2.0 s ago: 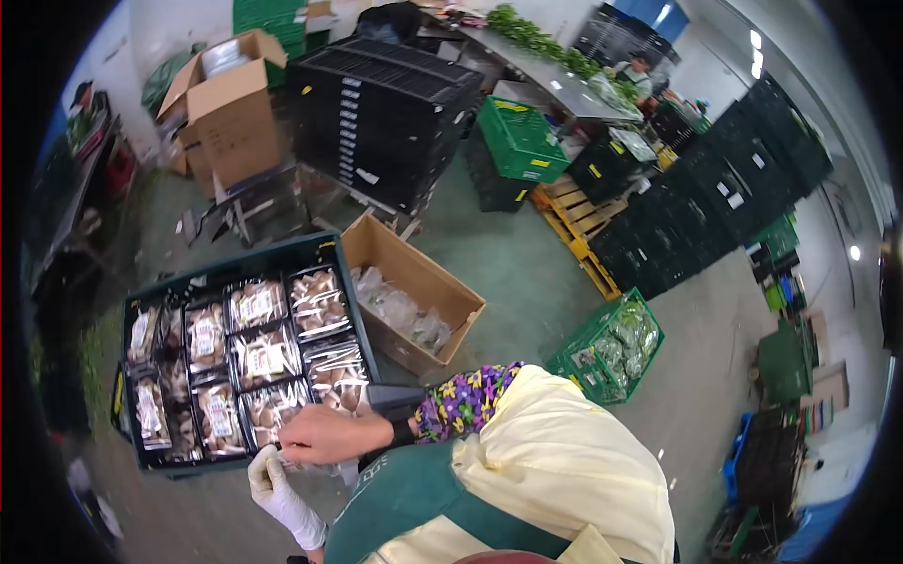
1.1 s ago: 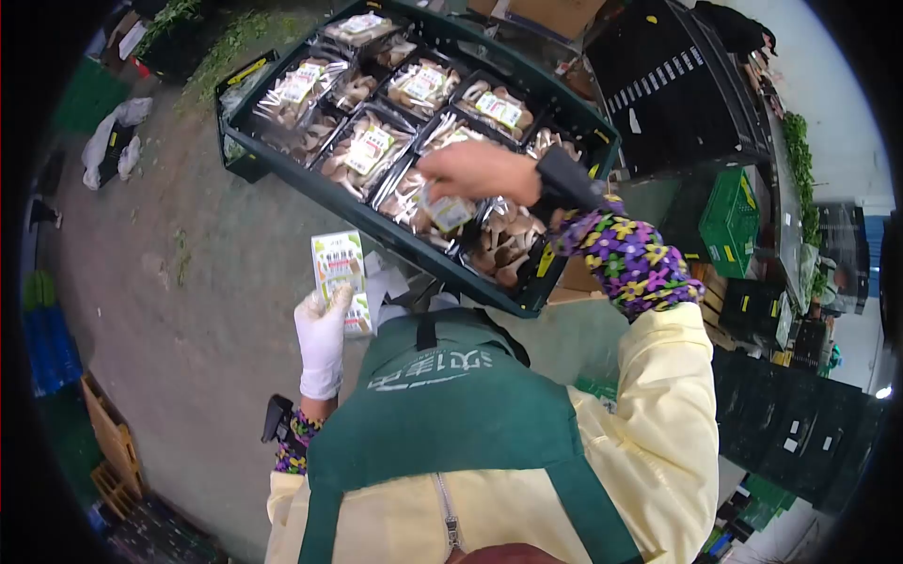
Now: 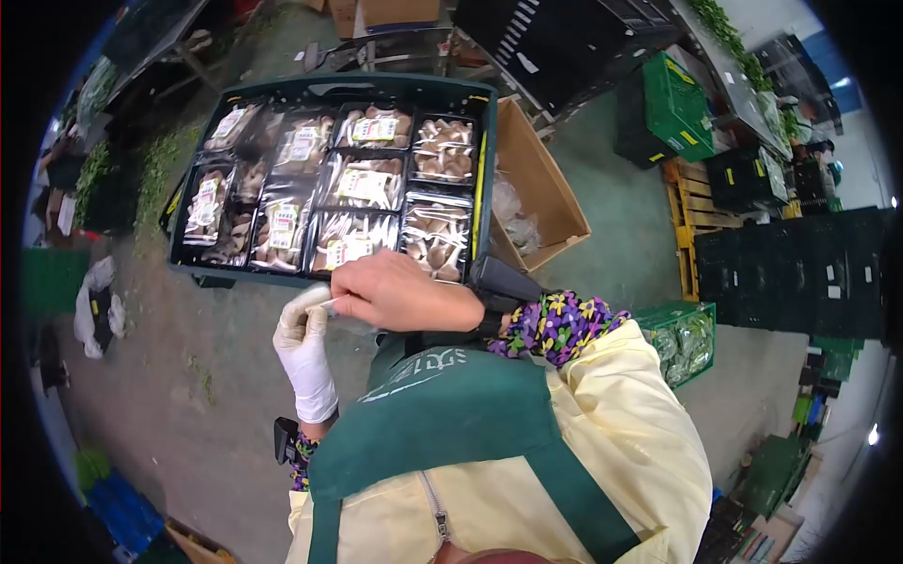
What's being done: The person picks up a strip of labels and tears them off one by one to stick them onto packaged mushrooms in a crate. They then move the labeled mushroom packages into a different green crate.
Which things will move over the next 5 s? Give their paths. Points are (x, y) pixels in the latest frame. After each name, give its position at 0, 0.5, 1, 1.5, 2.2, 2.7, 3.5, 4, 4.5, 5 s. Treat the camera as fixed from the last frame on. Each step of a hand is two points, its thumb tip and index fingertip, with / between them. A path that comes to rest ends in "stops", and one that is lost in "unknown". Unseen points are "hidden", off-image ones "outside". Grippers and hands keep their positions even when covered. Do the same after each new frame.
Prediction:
strip of green and white product labels: (325, 305) (319, 308) (315, 310) (317, 316) (300, 329) (322, 300) (353, 315) (311, 321) (316, 322) (320, 309)
green and white product label: hidden hidden (430, 136) (439, 151) stops
green and white product label: hidden hidden hidden hidden (300, 293) (315, 276) (355, 281) (434, 230) (426, 238) (435, 239)
left hand: (318, 301)/(314, 289) (327, 302)/(331, 295) (323, 320)/(330, 314) (326, 322)/(335, 316) (307, 333)/(322, 325) (333, 325)/(340, 316) (352, 315)/(352, 308) (313, 326)/(317, 321) (316, 327)/(320, 319) (323, 314)/(326, 304)
right hand: (337, 306)/(345, 296) (342, 304)/(351, 291) (431, 131)/(449, 113) (439, 151)/(440, 121) (314, 269)/(303, 262) (326, 305)/(325, 281) (357, 282)/(369, 269) (429, 229)/(445, 203) (432, 228)/(429, 218) (389, 215)/(396, 204)

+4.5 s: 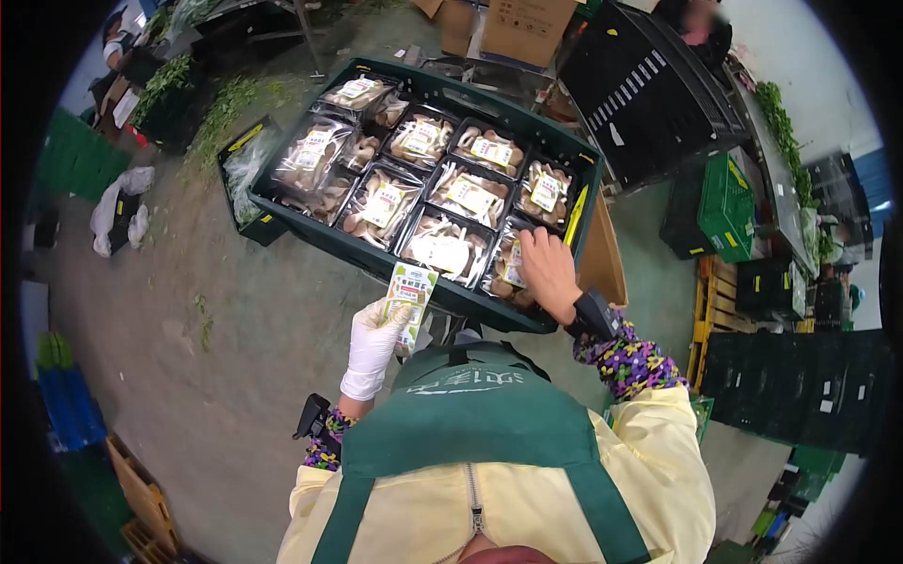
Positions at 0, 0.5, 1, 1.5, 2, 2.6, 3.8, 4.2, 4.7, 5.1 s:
strip of green and white product labels: (408, 302) (418, 291) (331, 261) (280, 240) (298, 229) (312, 234) (322, 239) (312, 269) (286, 264) (277, 236)
wrapped mushroom package: (354, 93) (354, 93) (354, 93) (359, 97) (447, 97) (500, 149) stops
wrapped mushroom package: (312, 151) (312, 151) (312, 151) (312, 151) (312, 151) (333, 156) (455, 205) stops
green and white product label: hidden hidden hidden hidden hidden hidden hidden (326, 141) (308, 195) (309, 192)
green and white product label: hidden hidden hidden hidden hidden hidden hidden (316, 248) (288, 247) (283, 225)
left hand: (408, 306)/(411, 300) (422, 296)/(424, 289) (329, 264)/(335, 263) (278, 240)/(285, 241) (294, 230)/(302, 230) (310, 234)/(318, 235) (314, 221)/(318, 218) (311, 275)/(315, 271) (283, 271)/(289, 266) (281, 233)/(271, 216)
right hand: (528, 255)/(529, 246) (502, 231)/(507, 224) (375, 100)/(390, 117) (368, 107)/(381, 116) (476, 107)/(482, 120) (350, 157)/(365, 174) (324, 212)/(336, 215) (328, 123)/(336, 116) (306, 197)/(293, 169) (281, 211)/(294, 211)

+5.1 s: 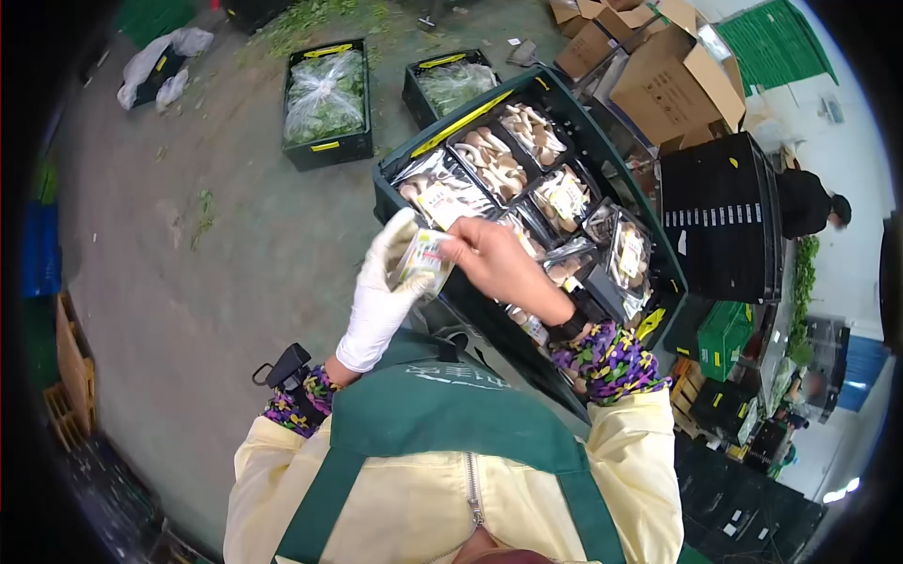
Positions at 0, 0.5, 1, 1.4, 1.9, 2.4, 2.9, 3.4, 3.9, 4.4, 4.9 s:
strip of green and white product labels: (419, 268) (420, 281) (424, 253) (450, 272) (425, 219) (441, 271) (413, 268) (430, 268) (442, 260) (564, 464) hidden
green and white product label: (427, 255) (506, 169) (502, 169) (499, 169) (499, 169) (499, 169) (499, 169) (499, 169) (499, 169) hidden hidden
green and white product label: hidden (429, 255) (430, 237) (446, 257) (454, 197) (553, 141) (530, 137) (531, 134) (531, 134) hidden hidden
left hand: (428, 269)/(415, 234) (423, 282)/(425, 279) (417, 262)/(419, 252) (456, 253)/(453, 237) (456, 242)/(392, 163) (431, 277)/(439, 264) (407, 275)/(417, 259) (430, 258)/(425, 260) (437, 242)/(421, 238) (598, 444)/(610, 433) (656, 439)/(661, 435)
right hand: (443, 247)/(452, 249) (495, 160)/(500, 141) (479, 200)/(481, 179) (469, 229)/(473, 229) (465, 161)/(472, 160) (542, 126)/(548, 113) (531, 155)/(532, 130) (507, 280)/(501, 274) (550, 358)/(550, 349) (617, 500)/(624, 494) (649, 501)/(653, 499)

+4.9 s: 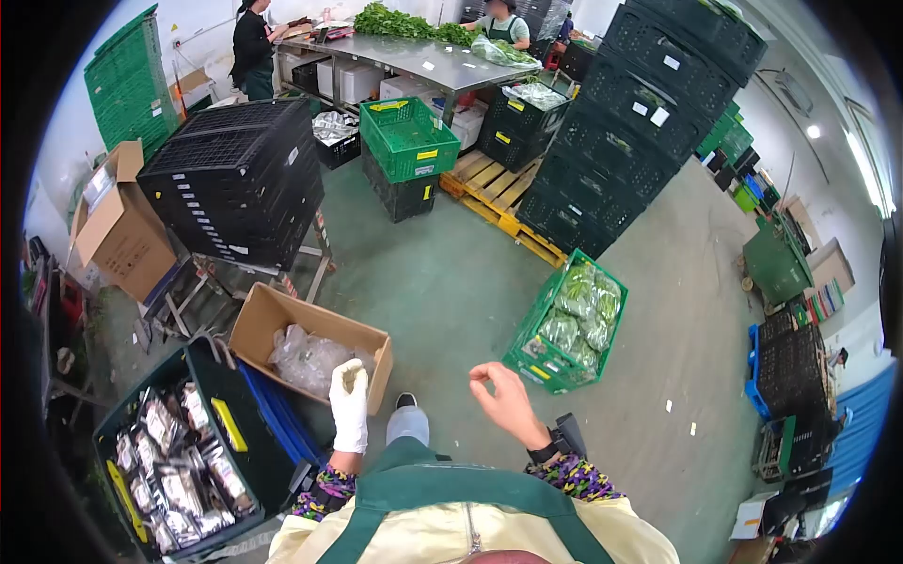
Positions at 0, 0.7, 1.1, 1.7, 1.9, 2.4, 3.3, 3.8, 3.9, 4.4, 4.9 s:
folded sheet of small stickers: hidden (428, 66) (428, 66) (428, 66) (428, 66) (417, 57) (440, 125) (445, 180) (439, 178) (420, 181) (479, 256)
empty green plastic crate: (408, 137) (408, 137) (408, 137) (408, 137) (408, 137) (408, 137) (408, 137) (403, 137) (403, 137) (416, 101) (438, 132)
left hand: (361, 374)/(358, 364) (433, 158)/(433, 155) (400, 123)/(400, 124) (407, 80)/(405, 83) (417, 75)/(415, 78) (421, 74)/(418, 77) (440, 136)/(435, 139) (446, 185)/(441, 196) (440, 184)/(436, 193) (421, 188)/(418, 197) (481, 265)/(473, 273)
right hand: (474, 384)/(476, 374) (525, 179)/(526, 177) (473, 110)/(474, 110) (476, 82)/(476, 85) (457, 70)/(461, 70) (423, 62)/(423, 63) (441, 121)/(435, 126) (422, 163)/(418, 160) (422, 162)/(420, 160) (410, 81)/(408, 80) (440, 67)/(434, 69)

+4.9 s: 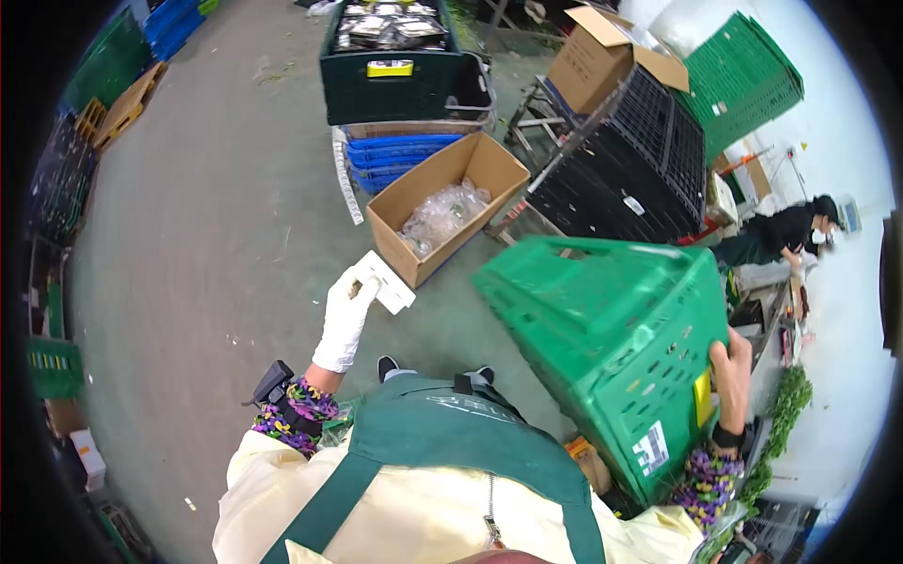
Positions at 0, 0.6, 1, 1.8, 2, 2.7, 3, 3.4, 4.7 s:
folded sheet of small stickers: (385, 282) (283, 341) (339, 271) (242, 168) (210, 154) (251, 61) (273, 42) (286, 27) (332, 15)
empty green plastic crate: (614, 352) (401, 196) (430, 206) (420, 179) stops
left hand: (377, 283)/(378, 274) (274, 342)/(275, 333) (329, 274)/(329, 270) (244, 169)/(246, 169) (212, 154)/(215, 151) (242, 68)/(242, 59) (270, 47)/(278, 41) (283, 28)/(298, 24) (330, 12)/(347, 8)
right hand: (713, 345)/(712, 340) (494, 232)/(489, 202) (533, 252)/(525, 237) (256, 169)/(257, 172) (223, 159)/(224, 162) (259, 63)/(261, 63) (283, 42)/(285, 43) (292, 31)/(294, 31) (339, 20)/(339, 24)

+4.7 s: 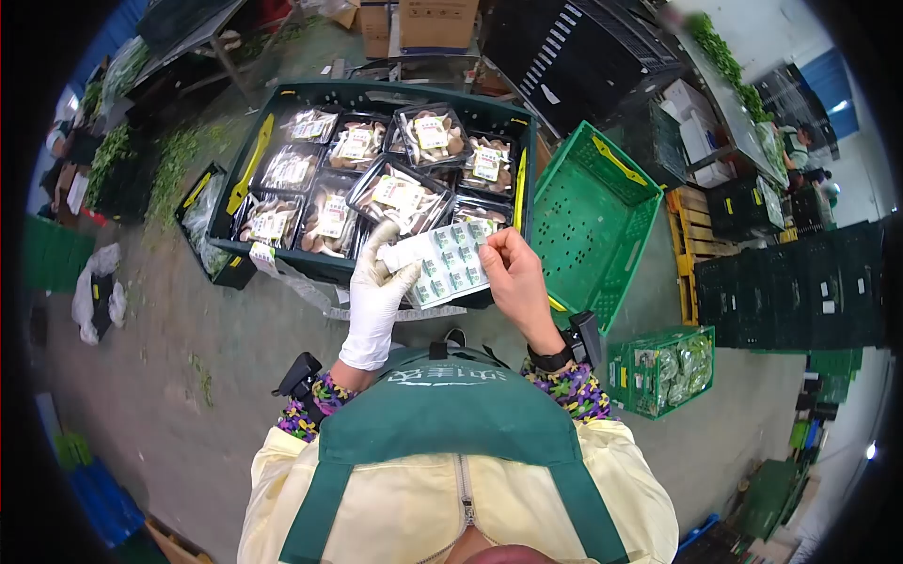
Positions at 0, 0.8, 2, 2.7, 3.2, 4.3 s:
folded sheet of small stickers: (442, 264) (461, 259) (426, 283) (433, 253) (424, 290) (418, 286)
left hand: (416, 267)/(398, 230) (381, 228)/(390, 212) (399, 243)/(402, 245) (371, 261)/(374, 258) (385, 261)/(387, 254) (371, 272)/(370, 268)
right hand: (483, 249)/(486, 252) (529, 263)/(534, 267) (486, 257)/(494, 229) (467, 247)/(442, 247) (429, 256)/(448, 261) (438, 261)/(438, 245)

